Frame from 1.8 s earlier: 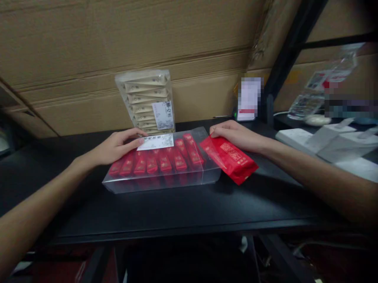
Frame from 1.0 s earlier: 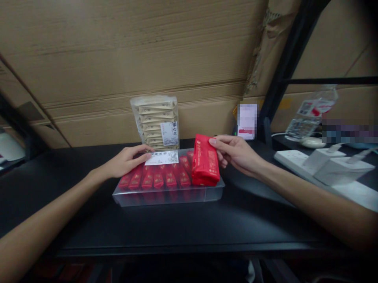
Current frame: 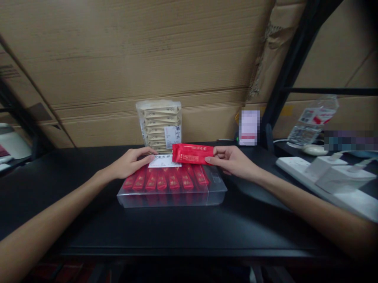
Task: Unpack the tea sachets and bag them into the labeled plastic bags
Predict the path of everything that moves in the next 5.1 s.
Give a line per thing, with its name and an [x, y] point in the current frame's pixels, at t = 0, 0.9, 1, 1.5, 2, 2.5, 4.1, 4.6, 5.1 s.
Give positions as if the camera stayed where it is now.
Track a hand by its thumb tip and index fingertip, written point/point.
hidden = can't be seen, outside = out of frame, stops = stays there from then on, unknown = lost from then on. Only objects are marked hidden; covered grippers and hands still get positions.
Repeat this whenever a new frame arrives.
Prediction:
single red tea sachet: [193, 154] [206, 143] [212, 146] [208, 155] hidden hidden hidden hidden hidden
clear labeled plastic box: [172, 182] [172, 182] [172, 182] [171, 179] [192, 163] [195, 165] hidden hidden [83, 157]
bunch of red tea sachets: [166, 180] [166, 180] [166, 180] [166, 178] [185, 165] [191, 167] [212, 151] stops
left hand: [153, 158]/[158, 156] [154, 158]/[158, 156] [153, 154]/[154, 155] [149, 153]/[145, 160] [149, 150]/[157, 144] [162, 197]/[169, 152] unknown
right hand: [206, 159]/[209, 163] [219, 141]/[220, 145] [220, 142]/[223, 148] [216, 143]/[222, 156] [219, 141]/[220, 146] [220, 142]/[221, 149] [219, 141]/[216, 136] stops

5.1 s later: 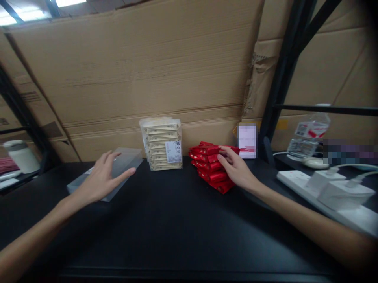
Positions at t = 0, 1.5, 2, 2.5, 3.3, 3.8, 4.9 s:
clear labeled plastic box: [162, 144] [165, 147] [167, 151] [161, 146] [158, 138] [159, 134] [193, 86]
bunch of beige tea sachets: [161, 145] [165, 147] [166, 151] [160, 147] [162, 140] [172, 151] [175, 154]
left hand: [131, 171]/[122, 154] [157, 159]/[150, 141] [157, 166]/[153, 143] [151, 160]/[145, 138] [151, 137]/[157, 119] [176, 125]/[172, 108] [179, 194]/[177, 187]
right hand: [218, 157]/[215, 149] [192, 142]/[180, 124] [197, 157]/[196, 142] [194, 150]/[197, 140] [197, 133]/[196, 142] [178, 165]/[179, 147] [188, 133]/[192, 127]

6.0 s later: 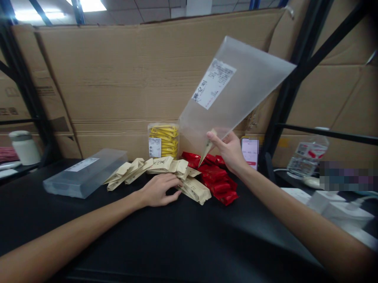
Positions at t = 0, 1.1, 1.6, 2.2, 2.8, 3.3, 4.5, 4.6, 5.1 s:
clear labeled plastic box: [232, 94] [273, 72] [207, 90] [151, 100] [105, 178] [103, 184] [93, 186] stops
bunch of beige tea sachets: [165, 173] [162, 176] [158, 179] [161, 183] [175, 200] [175, 200] [170, 190] [175, 193] [175, 193]
clear labeled plastic box: [164, 142] [164, 142] [164, 142] [164, 142] [164, 142] [164, 142] [165, 145] [164, 145] [165, 122]
bunch of yellow tea sachets: [165, 142] [165, 142] [165, 142] [165, 142] [165, 142] [165, 142] [166, 145] [166, 145] [167, 125]
left hand: [181, 193]/[182, 191] [179, 176]/[176, 154] [130, 166]/[137, 156] [144, 182]/[145, 166] [171, 201]/[175, 179] [171, 191]/[172, 184] [163, 141]/[158, 128] [162, 139]/[157, 127] [159, 118]/[155, 104]
right hand: [208, 135]/[213, 131] [220, 127]/[224, 122] [209, 135]/[216, 123] [174, 135]/[180, 114] [140, 170]/[130, 158] [142, 174]/[129, 165] [179, 217]/[167, 209] [180, 210]/[170, 204] [194, 120]/[199, 95]

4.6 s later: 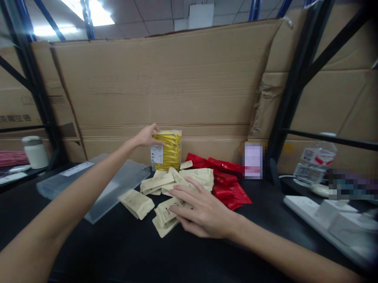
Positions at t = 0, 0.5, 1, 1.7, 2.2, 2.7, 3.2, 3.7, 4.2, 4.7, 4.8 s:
clear labeled plastic box: [167, 150] [166, 129] [189, 119] [205, 126] [201, 113] [206, 98] [203, 126] [195, 138] [194, 142] [202, 136] [206, 135]
bunch of yellow tea sachets: [168, 150] [168, 131] [190, 121] [206, 128] [202, 117] [212, 100] [206, 125] [187, 147] [184, 156] [186, 158] [188, 159]
left hand: [165, 144]/[160, 132] [162, 124]/[158, 110] [174, 119]/[168, 99] [185, 137]/[168, 131] [186, 124]/[162, 124] unknown
right hand: [181, 216]/[171, 210] [195, 127]/[200, 102] [204, 124]/[201, 109] [204, 127]/[206, 105] [215, 119]/[227, 89] [231, 105]/[243, 89] [224, 114]/[225, 108] [207, 130]/[207, 117] [204, 131]/[205, 117] [216, 124]/[216, 109] [219, 123]/[220, 107]

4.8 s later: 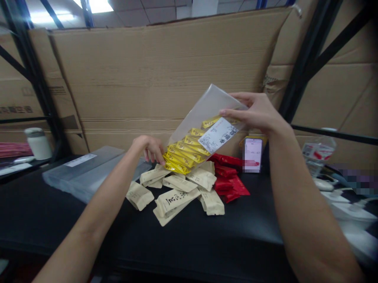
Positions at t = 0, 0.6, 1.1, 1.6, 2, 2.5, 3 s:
clear labeled plastic box: [207, 127] [225, 121] [254, 109] [256, 105] [251, 91] [235, 101] [229, 104]
bunch of yellow tea sachets: [189, 150] [191, 153] [191, 155] [185, 160] stops
left hand: [163, 166]/[164, 163] [173, 165]/[177, 152] [173, 167]/[176, 150] [172, 167]/[178, 156] [172, 167]/[179, 154] [169, 169]/[179, 154] [170, 170]/[180, 153]
right hand: [221, 115]/[221, 99] [239, 111]/[243, 94] [262, 105]/[276, 85] [267, 100]/[282, 81] [268, 92]/[286, 67] [250, 99]/[260, 76] [244, 100]/[255, 78]

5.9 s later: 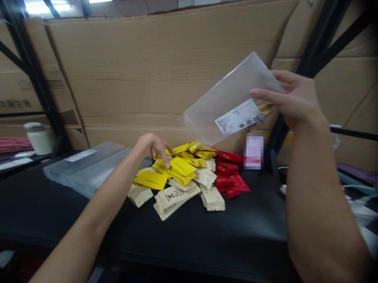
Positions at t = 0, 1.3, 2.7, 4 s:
clear labeled plastic box: [234, 100] [215, 115] [219, 97] [197, 124]
right hand: [251, 96]/[258, 75] [229, 108]/[233, 92] [243, 90]/[250, 74] [270, 118]/[225, 102]

